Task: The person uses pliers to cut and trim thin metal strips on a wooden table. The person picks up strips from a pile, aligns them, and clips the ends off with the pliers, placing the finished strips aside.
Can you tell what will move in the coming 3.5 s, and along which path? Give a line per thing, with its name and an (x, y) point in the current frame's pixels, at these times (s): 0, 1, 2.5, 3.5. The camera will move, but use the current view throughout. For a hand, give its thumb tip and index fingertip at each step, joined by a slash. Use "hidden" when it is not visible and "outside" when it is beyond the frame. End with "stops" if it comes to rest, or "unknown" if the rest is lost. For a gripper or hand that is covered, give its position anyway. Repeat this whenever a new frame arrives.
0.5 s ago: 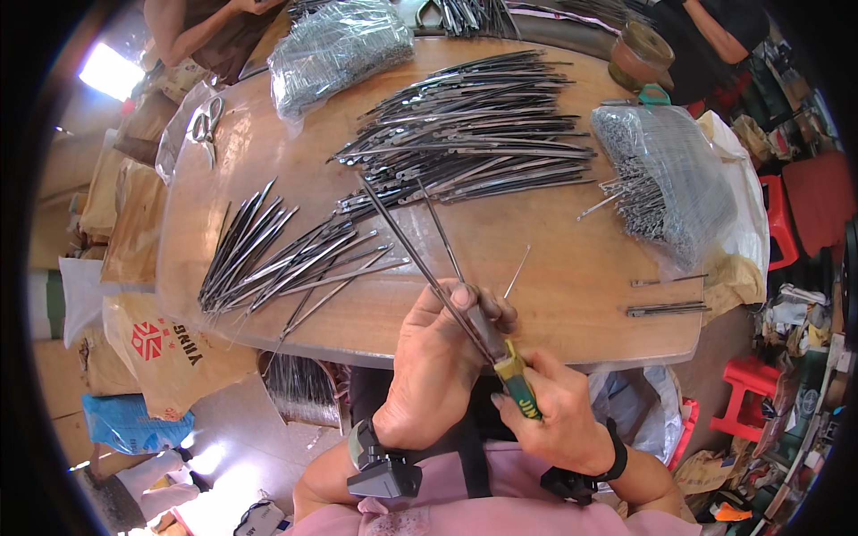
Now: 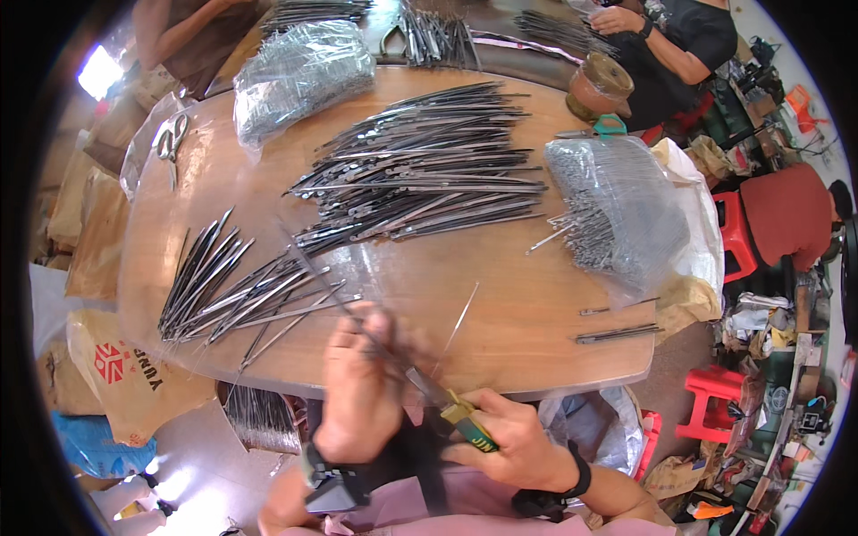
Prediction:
yellow-green handled pliers: (450, 407) (477, 277) (547, 363) (589, 358)
hinged dark metal strip: (346, 308) (295, 308) (295, 308) hidden
left hand: (374, 306)/(380, 317) (404, 371)/(409, 366) (447, 397)/(472, 363) (365, 274)/(375, 270)
right hand: (459, 444)/(459, 416) (516, 301)/(513, 286) (523, 384)/(524, 377) (573, 402)/(566, 393)

